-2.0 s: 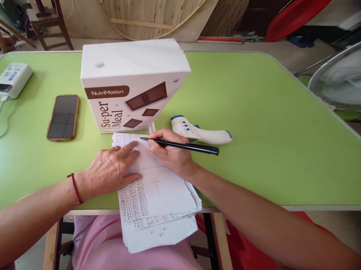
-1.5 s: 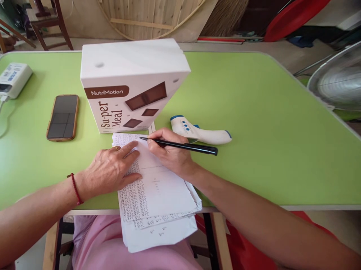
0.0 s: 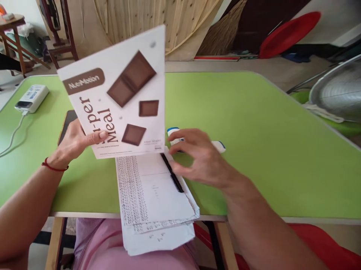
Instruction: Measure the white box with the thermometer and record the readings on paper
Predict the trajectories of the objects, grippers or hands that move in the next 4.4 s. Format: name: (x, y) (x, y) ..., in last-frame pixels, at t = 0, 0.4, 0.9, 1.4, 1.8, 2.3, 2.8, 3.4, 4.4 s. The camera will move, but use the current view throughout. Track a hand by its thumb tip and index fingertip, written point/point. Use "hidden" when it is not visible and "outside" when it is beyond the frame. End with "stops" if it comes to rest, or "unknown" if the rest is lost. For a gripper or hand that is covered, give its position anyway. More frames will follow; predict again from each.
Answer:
white NutriMotion Super Meal box: (120, 99) (140, 132) (137, 135) (137, 136) (137, 135) (138, 136) (137, 135) (140, 136) (127, 107)
white and blue infrared thermometer: (195, 140) (186, 142) (200, 165) (162, 160) (164, 159) (163, 160) (163, 159) (191, 142) (187, 143)
left hand: (111, 135)/(110, 122) (123, 156)/(121, 135) (122, 161)/(123, 143) (122, 163)/(120, 138) (121, 165)/(122, 143) (122, 165)/(121, 142) (121, 166)/(121, 141) (121, 167)/(125, 141) (114, 134)/(88, 110)
right hand: (172, 156)/(171, 155) (192, 147)/(185, 141) (180, 182)/(164, 164) (138, 177)/(145, 172) (140, 177)/(145, 178) (138, 177)/(149, 176) (136, 174)/(147, 182) (187, 148)/(177, 132) (169, 157)/(154, 150)

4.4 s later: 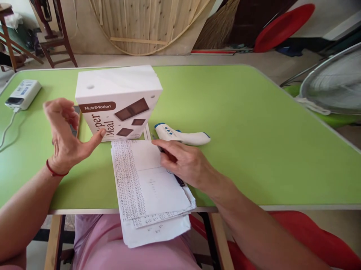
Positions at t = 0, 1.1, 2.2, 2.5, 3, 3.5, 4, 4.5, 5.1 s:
black pen: (173, 168) (171, 151) (168, 152) stops
left hand: (109, 130)/(81, 106) (134, 172)/(129, 158) stops
right hand: (165, 152)/(150, 145) (145, 146)/(146, 149) (143, 148)/(144, 150) (145, 146)/(145, 149) stops

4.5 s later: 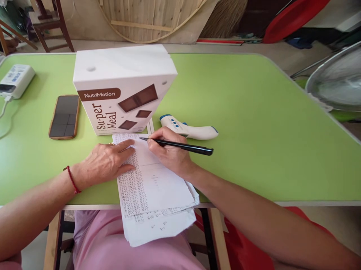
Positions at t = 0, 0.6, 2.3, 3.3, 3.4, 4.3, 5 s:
white NutriMotion Super Meal box: (123, 91) (123, 91) (122, 91) (154, 118) (162, 125) stops
black pen: (177, 145) (177, 145) (179, 164) (169, 170) stops
left hand: (133, 167)/(129, 154) (134, 166)/(129, 154) (113, 125)/(92, 94) (127, 156)/(116, 121) (120, 163)/(120, 130) (83, 133)/(57, 110) (130, 218)/(132, 185)
right hand: (151, 140)/(151, 143) (150, 139)/(150, 143) (171, 141)/(157, 138) (175, 128)/(171, 133) (176, 129)/(173, 137) (186, 146)/(249, 85) (161, 175)/(182, 131)

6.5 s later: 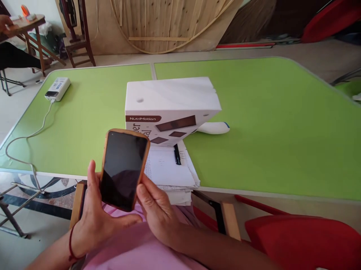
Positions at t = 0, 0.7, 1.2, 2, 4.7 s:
smartphone in orange case: (124, 170) (144, 181) (153, 194) (146, 184) (91, 149)
left hand: (133, 213)/(88, 161) (108, 177)/(133, 157) (117, 177)/(151, 170) (113, 168)/(144, 161) (55, 147)/(88, 136)
right hand: (137, 183)/(122, 165) (171, 194)/(165, 168) (169, 185)/(157, 166) (158, 202)/(144, 191) unknown

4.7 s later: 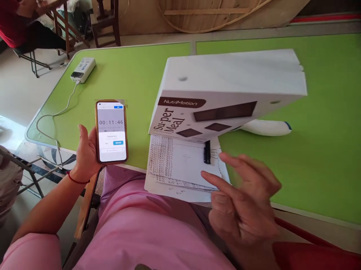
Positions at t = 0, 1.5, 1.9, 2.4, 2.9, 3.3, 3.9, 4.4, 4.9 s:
smartphone in orange case: (111, 131) (141, 161) (144, 163) (148, 165) (144, 157) (144, 156) (144, 156) (140, 155) (112, 133)
left hand: (78, 125)/(109, 118) (109, 145)/(136, 141) (111, 145)/(139, 143) (117, 146)/(145, 146) (111, 141)/(141, 141) (109, 142)/(140, 139) (109, 142)/(138, 138) (106, 141)/(134, 138) (86, 119)/(113, 116)

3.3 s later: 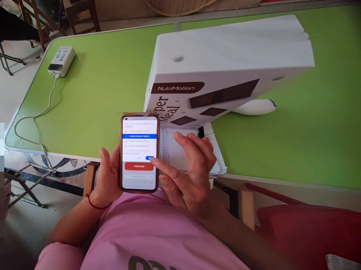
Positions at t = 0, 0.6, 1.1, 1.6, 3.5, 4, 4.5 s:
white NutriMotion Super Meal box: (222, 73) (222, 73) (222, 73) (222, 73) (222, 73) (222, 73) (207, 73)
smartphone in orange case: (139, 152) (138, 152) (134, 151) (102, 130) (101, 93) stops
left hand: (100, 141)/(133, 134) (100, 141)/(131, 133) (97, 141)/(126, 134) (71, 119)/(101, 112) (111, 112)/(82, 81) unknown
right hand: (162, 171)/(150, 160) (181, 179)/(159, 163) (181, 181)/(159, 164) (178, 176)/(163, 165) (191, 170)/(179, 162) (237, 125)/(231, 112) (202, 127)/(207, 130)

